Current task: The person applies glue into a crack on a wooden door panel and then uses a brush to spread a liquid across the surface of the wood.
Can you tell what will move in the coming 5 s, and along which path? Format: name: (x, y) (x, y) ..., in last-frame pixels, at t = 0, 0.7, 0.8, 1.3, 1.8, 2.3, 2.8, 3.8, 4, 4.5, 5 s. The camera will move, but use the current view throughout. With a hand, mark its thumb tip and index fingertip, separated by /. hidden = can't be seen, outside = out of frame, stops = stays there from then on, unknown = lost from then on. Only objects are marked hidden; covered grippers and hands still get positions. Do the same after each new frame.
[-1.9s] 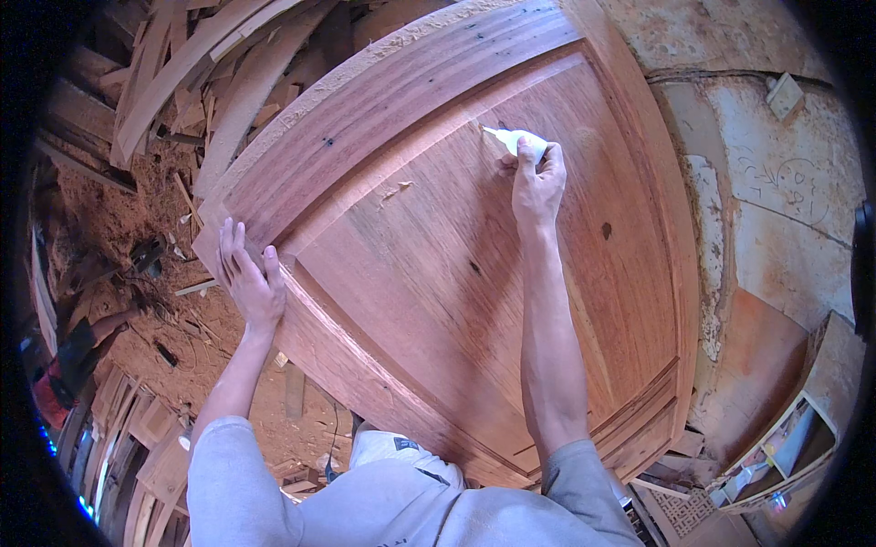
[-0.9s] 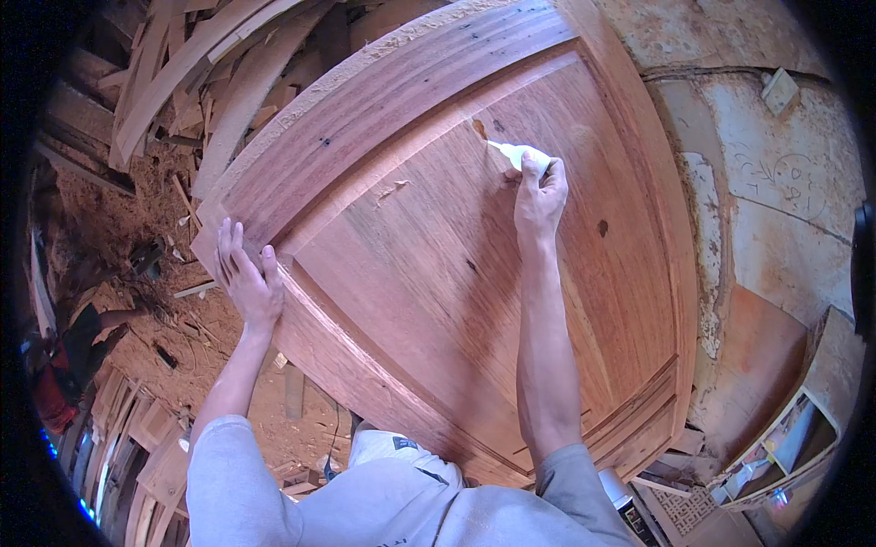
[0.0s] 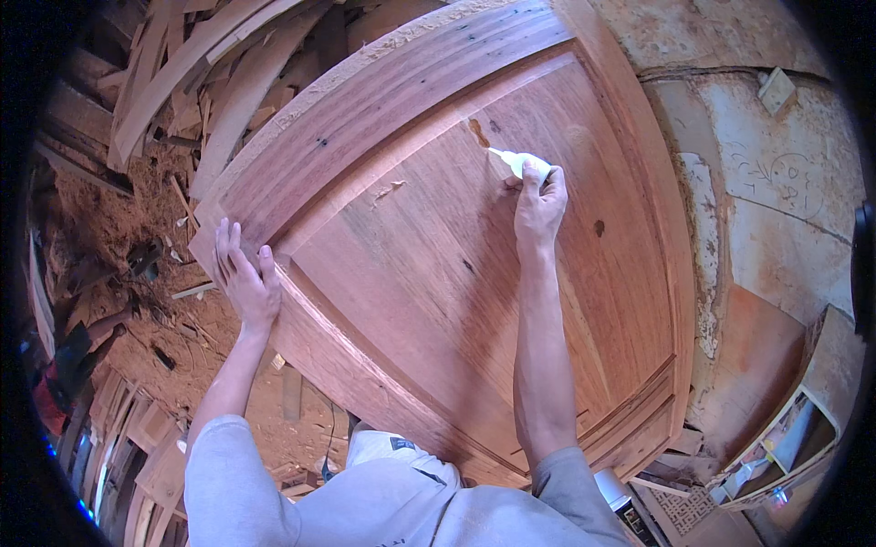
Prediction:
small white glue bottle: (527, 165) (535, 178) (534, 179) (537, 184) (539, 187) (538, 188) (541, 192) (552, 253) (548, 300) (537, 367) (522, 440)
right hand: (530, 158)/(525, 173) (541, 175)/(535, 183) (541, 174)/(535, 181) (542, 179)/(535, 188) (546, 182)/(539, 188) (547, 184)/(538, 190) (548, 188)/(540, 193) (566, 253)/(549, 248) (564, 298)/(549, 293) (554, 368)/(536, 368) (530, 443)/(518, 440)

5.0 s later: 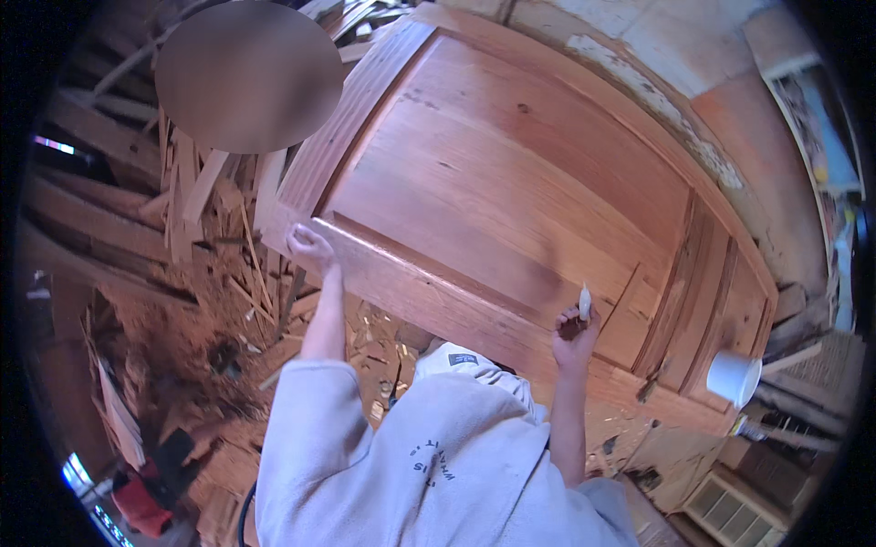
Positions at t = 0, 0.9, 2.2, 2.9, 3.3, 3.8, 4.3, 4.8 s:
small white glue bottle: (584, 302) (565, 361) (571, 431) (557, 386) (581, 410) (549, 436) (544, 455) (582, 441)
left hand: (305, 223)/(300, 224) (448, 286)/(433, 270) (512, 420)/(517, 402) (560, 383)/(555, 378) (582, 394)/(579, 388) (551, 419)/(552, 409) (535, 440)/(528, 432) (564, 433)/(562, 423)
right hand: (595, 304)/(581, 304) (569, 361)/(559, 353) (558, 428)/(561, 420) (559, 384)/(553, 376) (626, 404)/(620, 405) (637, 406)/(630, 407) (544, 457)/(548, 437) (569, 444)/(575, 428)

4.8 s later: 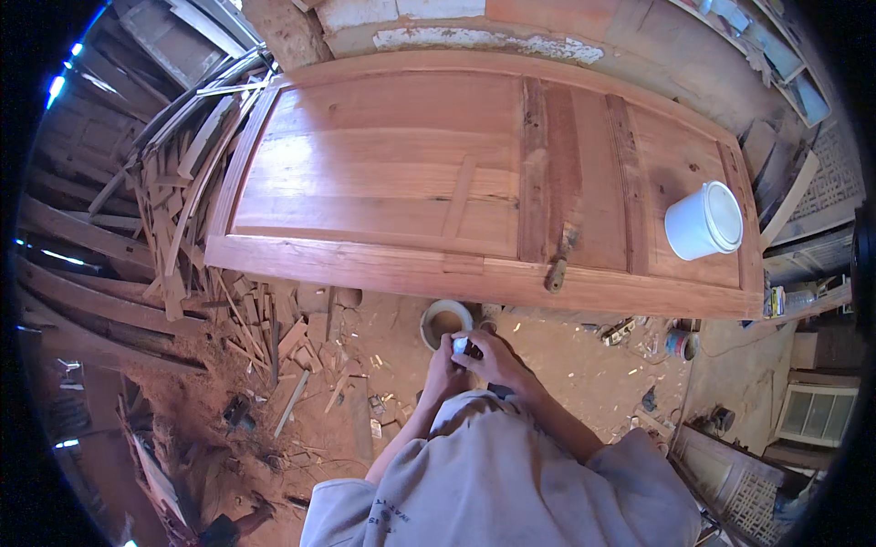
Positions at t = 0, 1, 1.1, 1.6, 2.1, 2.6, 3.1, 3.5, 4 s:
small white glue bottle: (460, 346) (591, 205) stops
worn paintbrush: (561, 260) (561, 260) (561, 260) (561, 260) (546, 247) (491, 151) (486, 116) (489, 118) (486, 126)
thin flat wooden strip: (460, 197) (460, 197) (460, 197) (460, 197) (461, 194) (423, 201) stops
left hand: (463, 354)/(456, 343) (435, 270)/(427, 266) (433, 273)/(425, 270) (428, 281)/(421, 278) (452, 236)/(432, 230) (431, 239)/(409, 235) stops
right hand: (455, 357)/(456, 337) (585, 217)/(597, 213) (584, 218)/(595, 216) (562, 259)/(579, 264) (532, 252)/(541, 253) (476, 142)/(474, 158) (482, 108)/(470, 111) (487, 109)/(476, 112) (483, 117)/(479, 123)

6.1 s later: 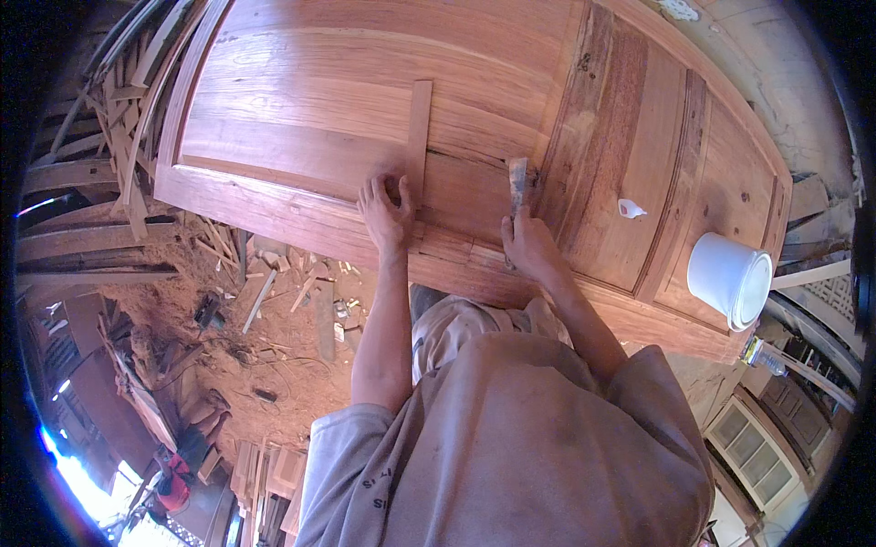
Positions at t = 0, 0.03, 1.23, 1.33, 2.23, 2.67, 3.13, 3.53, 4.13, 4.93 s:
worn paintbrush: (519, 196) (517, 195) (531, 174) (548, 166) (584, 114) (567, 151) (530, 182) (554, 188) (586, 117) (527, 179)
right hand: (502, 218)/(516, 221) (503, 217)/(516, 222) (523, 193)/(538, 183) (539, 180)/(549, 175) (576, 134)/(592, 113) (564, 174)/(576, 154) (531, 204)/(539, 182) (548, 205)/(559, 181) (581, 127)/(588, 113) (532, 203)/(537, 180)

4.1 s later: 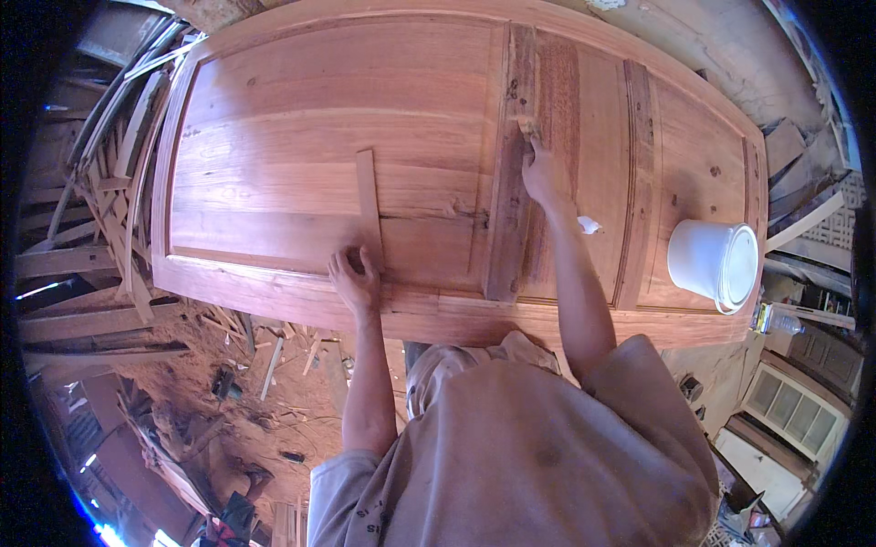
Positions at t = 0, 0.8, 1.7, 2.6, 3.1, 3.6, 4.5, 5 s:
worn paintbrush: (531, 142) (481, 221) (477, 226) (475, 226) (476, 231) (486, 230) (466, 235) (463, 240)
right hand: (527, 154)/(533, 137) (490, 244)/(490, 220) (493, 260)/(480, 229) (485, 264)/(477, 231) (491, 263)/(479, 234) (495, 253)/(485, 227) (475, 267)/(468, 238) (468, 272)/(461, 243)

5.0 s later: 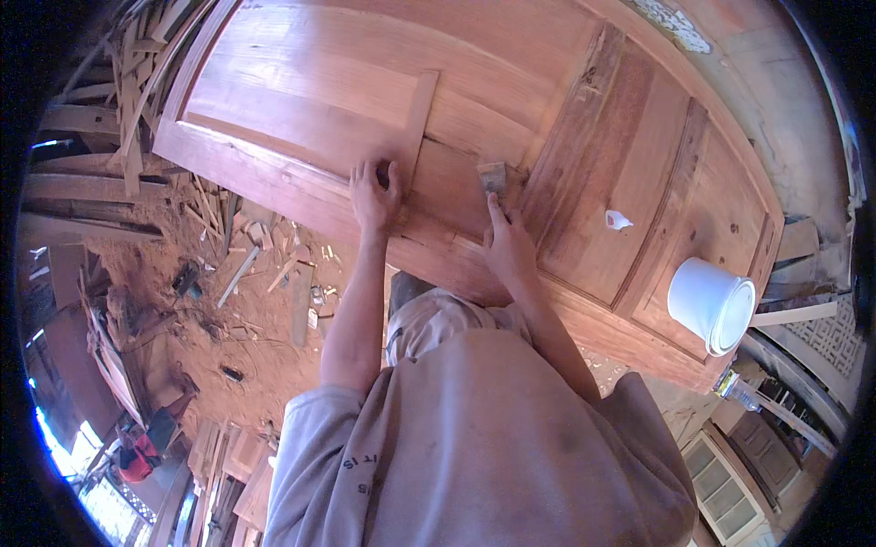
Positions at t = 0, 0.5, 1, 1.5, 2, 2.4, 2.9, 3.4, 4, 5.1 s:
worn paintbrush: (493, 190) (503, 190) (496, 165) (505, 214) (495, 146) (498, 187) (493, 136) (484, 186) (554, 233) (546, 267)
left hand: (393, 163)/(384, 163) (391, 165)/(383, 164) (391, 164)/(384, 163) (396, 164)/(387, 159) (390, 165)/(379, 161) (392, 162)/(381, 158) (396, 160)/(386, 157) (391, 163)/(381, 159) (392, 168)/(383, 164) (475, 223)/(463, 180)
right hand: (487, 223)/(490, 192) (501, 223)/(504, 192) (496, 188)/(497, 161) (513, 247)/(508, 220) (493, 168)/(493, 142) (497, 218)/(497, 185) (496, 161)/(492, 138) (488, 219)/(486, 189) (552, 259)/(563, 233) (604, 210)/(607, 209)

